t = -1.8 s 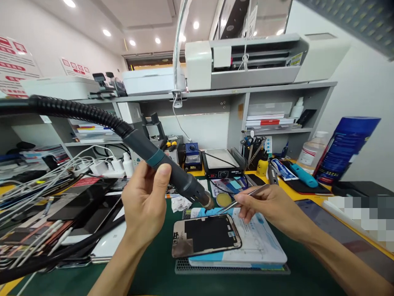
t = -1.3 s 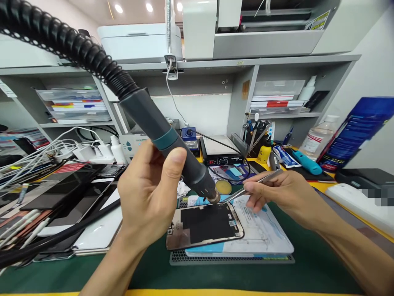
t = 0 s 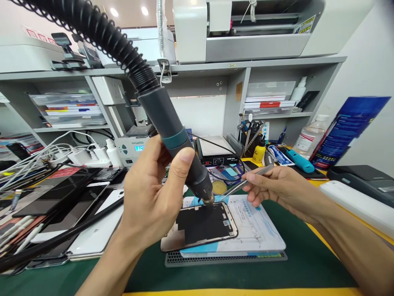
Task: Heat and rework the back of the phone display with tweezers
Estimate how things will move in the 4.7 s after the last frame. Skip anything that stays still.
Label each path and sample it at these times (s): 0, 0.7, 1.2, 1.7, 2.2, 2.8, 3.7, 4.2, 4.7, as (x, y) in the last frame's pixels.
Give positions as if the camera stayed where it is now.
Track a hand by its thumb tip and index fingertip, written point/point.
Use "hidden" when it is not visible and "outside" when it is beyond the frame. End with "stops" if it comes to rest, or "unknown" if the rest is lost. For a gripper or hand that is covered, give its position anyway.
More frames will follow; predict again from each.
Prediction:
dark gray hot air gun with teal band: (178, 146) (161, 140) (165, 144) (166, 145) (166, 145) (169, 146) (177, 150) (176, 149) (180, 151)
metal tweezers: (246, 182) (243, 188) (242, 190) stops
left hand: (190, 150)/(191, 153) (176, 145)/(182, 135) (180, 147)/(188, 149) (182, 146)/(184, 156) (183, 147)/(187, 156) (186, 155)/(192, 151) (191, 157)/(190, 161) (189, 156)/(188, 161) (192, 157)/(191, 157)
right hand: (245, 176)/(243, 187) (243, 187)/(237, 186) (241, 191)/(236, 190) stops

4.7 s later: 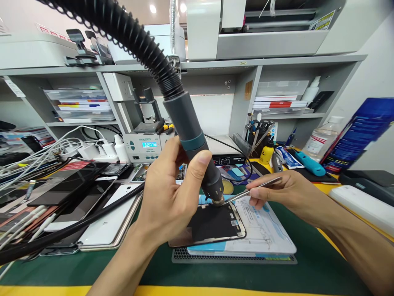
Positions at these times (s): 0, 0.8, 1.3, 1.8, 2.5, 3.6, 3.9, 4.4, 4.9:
dark gray hot air gun with teal band: (195, 148) (191, 146) (192, 147) (230, 143) (204, 151) (163, 159) (166, 163) (171, 163) (174, 162)
metal tweezers: (251, 192) (250, 191) (250, 192) (257, 189) (257, 191) (259, 182) stops
left hand: (207, 154)/(205, 154) (204, 152)/(200, 161) (203, 153)/(202, 159) (242, 152)/(238, 153) (218, 159)/(215, 156) (165, 156)/(166, 156) (169, 159)/(169, 162) (176, 162)/(176, 159) (180, 165)/(179, 158)
right hand: (249, 192)/(245, 192) (251, 192)/(245, 192) (251, 192)/(245, 193) (251, 190)/(245, 192) (255, 191)/(251, 196) (257, 182)/(253, 182) (256, 180)/(253, 182) stops

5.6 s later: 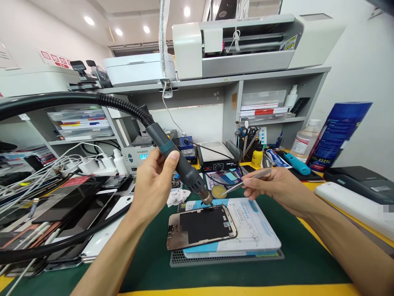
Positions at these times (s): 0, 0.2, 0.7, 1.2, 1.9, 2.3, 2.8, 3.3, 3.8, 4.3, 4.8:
dark gray hot air gun with teal band: (177, 161) (180, 160) (186, 159) (164, 162) (165, 167) (163, 168) (164, 167) (164, 168) (163, 168) (159, 166) (124, 148)
metal tweezers: (245, 183) (245, 182) (246, 183) (240, 191) (238, 193) (238, 194) (238, 194) (237, 193) (237, 193) (239, 190) (257, 231)
left hand: (179, 151)/(181, 150) (181, 149)/(183, 149) (190, 146)/(189, 149) (162, 156)/(166, 155) (169, 165)/(172, 167) (167, 165)/(171, 168) (168, 166)/(170, 170) (172, 167)/(173, 169) (171, 167)/(171, 172) (167, 168)/(167, 172) (137, 148)/(141, 144)
right hand: (243, 182)/(242, 186) (243, 182)/(242, 186) (243, 182)/(242, 186) (237, 190)/(236, 193) (235, 192)/(234, 196) (237, 191)/(234, 196) (237, 192)/(234, 195) (237, 192)/(233, 194) (236, 191)/(233, 194) (238, 190)/(237, 191) (248, 232)/(239, 225)

